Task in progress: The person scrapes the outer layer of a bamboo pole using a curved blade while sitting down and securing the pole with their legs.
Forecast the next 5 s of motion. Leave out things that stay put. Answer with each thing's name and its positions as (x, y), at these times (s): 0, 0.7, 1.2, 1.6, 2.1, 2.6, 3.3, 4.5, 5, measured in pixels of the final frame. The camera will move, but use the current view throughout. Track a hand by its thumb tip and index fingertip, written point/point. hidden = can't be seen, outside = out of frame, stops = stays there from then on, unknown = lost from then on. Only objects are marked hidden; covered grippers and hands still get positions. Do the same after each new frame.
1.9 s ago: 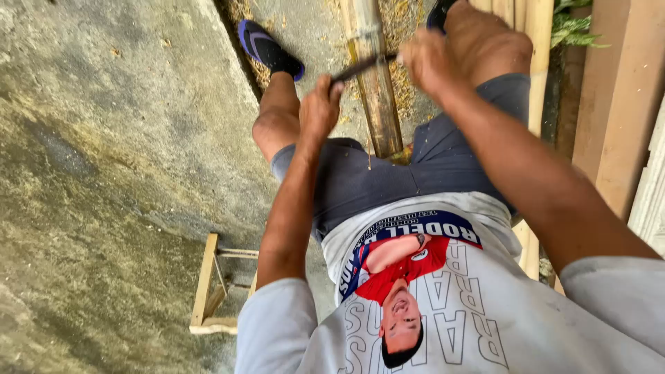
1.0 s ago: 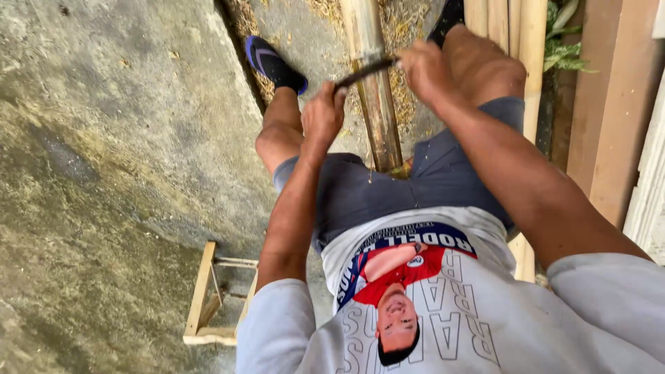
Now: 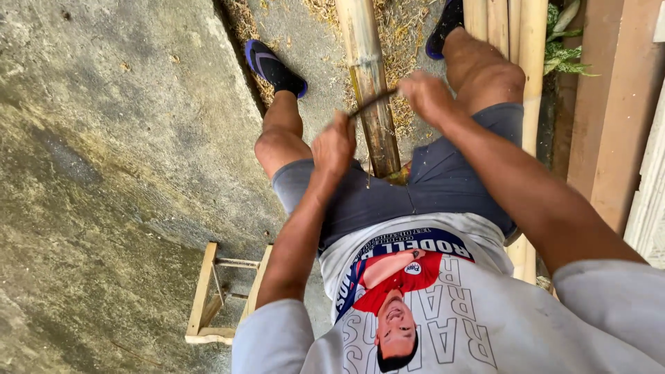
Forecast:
dark curved blade: (372, 102) (371, 56) (374, 98) (366, 61) (367, 77) (362, 68) (369, 79) (366, 114) (361, 65)
left hand: (353, 121)/(344, 124) (352, 75)/(343, 77) (354, 111)/(344, 115) (346, 82)/(334, 88) (346, 88)/(339, 94) (345, 91)/(339, 97) (351, 96)/(348, 103) (349, 130)/(341, 133) (342, 84)/(332, 90)
right hand: (402, 85)/(403, 93) (404, 52)/(398, 56) (403, 92)/(404, 96) (405, 47)/(406, 53) (408, 59)/(408, 64) (404, 45)/(407, 55) (407, 53)/(406, 51) (394, 98)/(403, 99) (398, 54)/(397, 57)

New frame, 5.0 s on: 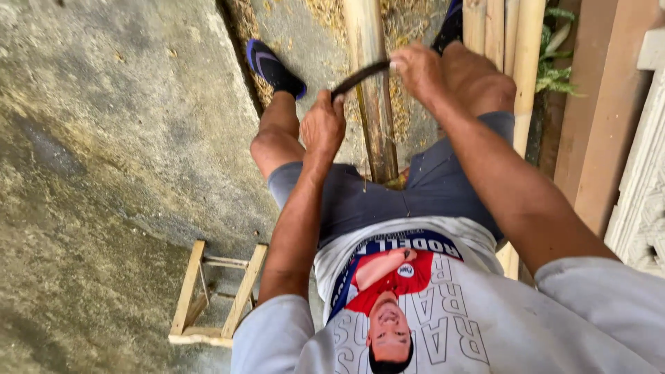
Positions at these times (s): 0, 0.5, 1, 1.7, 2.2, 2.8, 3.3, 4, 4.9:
dark curved blade: (359, 76) (365, 91) (376, 120) (375, 110) (372, 93) (370, 84) (370, 102) (372, 116) (376, 139)
left hand: (340, 93)/(330, 99) (346, 111)/(337, 113) (356, 137)/(349, 144) (354, 124)/(345, 129) (351, 110)/(341, 115) (348, 106)/(338, 110) (351, 118)/(339, 122) (348, 132)/(339, 132) (354, 152)/(346, 150)
right hand: (395, 66)/(393, 70) (401, 82)/(400, 90) (406, 110)/(409, 120) (399, 104)/(398, 109) (408, 85)/(409, 93) (412, 82)/(407, 90) (413, 88)/(408, 100) (398, 147)/(397, 148) (415, 128)/(414, 134)

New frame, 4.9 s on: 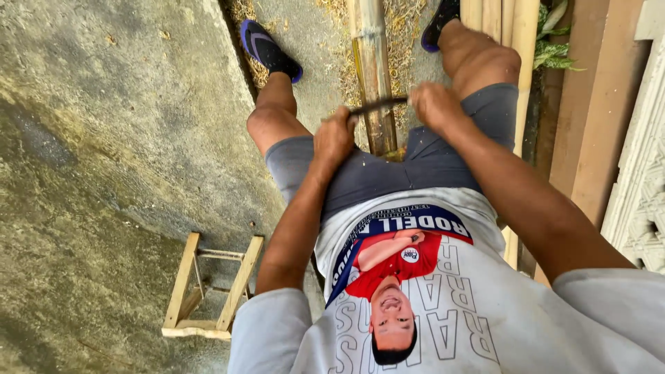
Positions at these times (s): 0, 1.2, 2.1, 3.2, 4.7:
dark curved blade: (376, 105) (377, 79) (381, 112) (365, 34) (371, 48)
left hand: (355, 117)/(346, 116) (359, 92)/(350, 93) (364, 124)/(355, 123) (345, 52)/(339, 62) (351, 57)/(342, 62)
right hand: (416, 93)/(415, 100) (412, 73)/(409, 79) (413, 109)/(409, 111) (398, 28)/(401, 36) (404, 41)/(409, 51)

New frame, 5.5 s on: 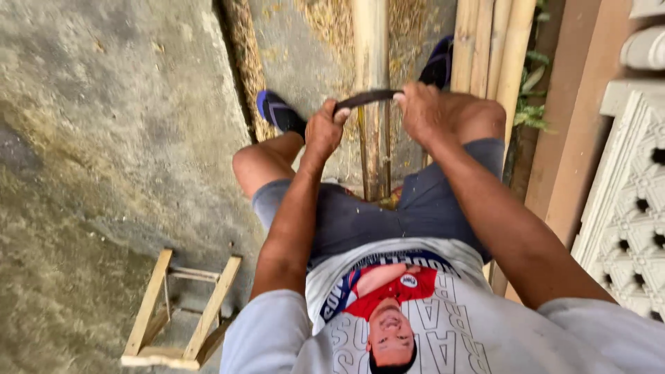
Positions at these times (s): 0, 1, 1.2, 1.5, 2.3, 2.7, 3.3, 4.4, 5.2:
dark curved blade: (367, 97) (363, 106) (369, 179) (369, 132) (367, 160) (371, 142) (372, 95) (367, 109) (364, 164)
left hand: (350, 106)/(340, 104) (345, 119)/(337, 123) (351, 190)/(346, 191) (351, 148)/(341, 146) (353, 163)/(342, 166) (353, 150)/(343, 151) (352, 116)/(342, 119) (349, 121)/(339, 121) (348, 172)/(340, 171)
right hand: (396, 92)/(402, 94) (394, 104)/(402, 110) (397, 183)/(404, 186) (405, 131)/(405, 137) (394, 158)/(402, 163) (397, 140)/(401, 141) (399, 105)/(404, 109) (398, 108)/(405, 108) (393, 167)/(400, 167)

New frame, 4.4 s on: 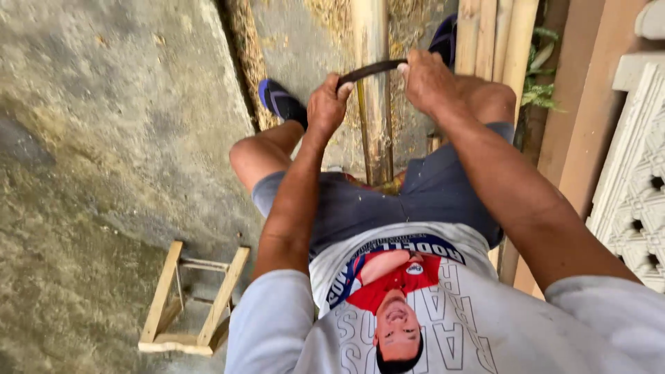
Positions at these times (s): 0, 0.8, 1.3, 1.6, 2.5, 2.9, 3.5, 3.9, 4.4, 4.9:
dark curved blade: (370, 70) (367, 129) (366, 105) (359, 65) (364, 66) (365, 106) (370, 63) (366, 111) (356, 88) (351, 79)
left hand: (351, 83)/(341, 84) (350, 140)/(342, 139) (352, 114)/(340, 116) (343, 82)/(334, 87) (345, 80)/(334, 83) (349, 110)/(339, 109) (348, 79)/(342, 81) (347, 122)/(338, 125) (334, 113)/(333, 117) (331, 106)/(327, 110)
right hand: (402, 67)/(410, 68) (397, 131)/(404, 131) (397, 104)/(403, 100) (394, 59)/(398, 62) (395, 65)/(400, 61) (398, 106)/(405, 109) (399, 60)/(407, 61) (396, 116)/(403, 103) (375, 148)/(373, 120) (392, 103)/(398, 91)

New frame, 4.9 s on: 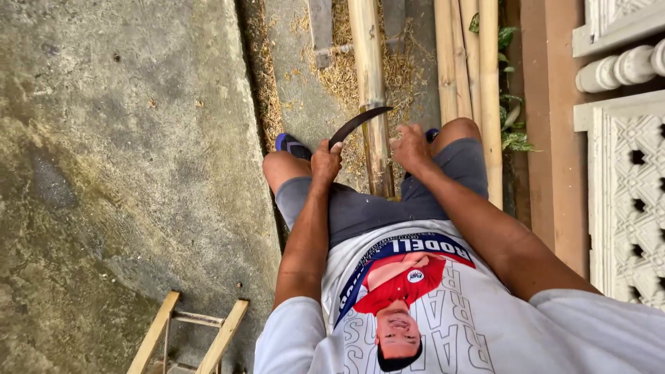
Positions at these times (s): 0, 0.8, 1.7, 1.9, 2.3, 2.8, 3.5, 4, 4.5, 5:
dark curved blade: (356, 121) (354, 116) (360, 115) (363, 116) (366, 115) (373, 119) (380, 128) (383, 131) (372, 120) (361, 100)
thick partly scraped bamboo pole: (372, 99) (372, 99) (372, 99) (372, 99) (372, 99) (372, 99) (368, 104) (366, 110) (375, 81) (375, 81)
left hand: (339, 142)/(335, 146) (338, 139)/(336, 143) (342, 138)/(339, 142) (344, 138)/(340, 143) (347, 136)/(344, 140) (352, 138)/(348, 142) (359, 145)/(359, 149) (362, 148)/(358, 151) (356, 134)/(352, 139) (347, 104)/(338, 112)
right hand: (392, 142)/(396, 132) (390, 142)/(388, 144) (394, 157)/(393, 149) (393, 170)/(394, 162) (397, 166)/(400, 149) (360, 177)/(388, 149) (359, 178)/(379, 159) (365, 181)/(366, 159) (393, 109)/(396, 103) (393, 94)/(393, 100)

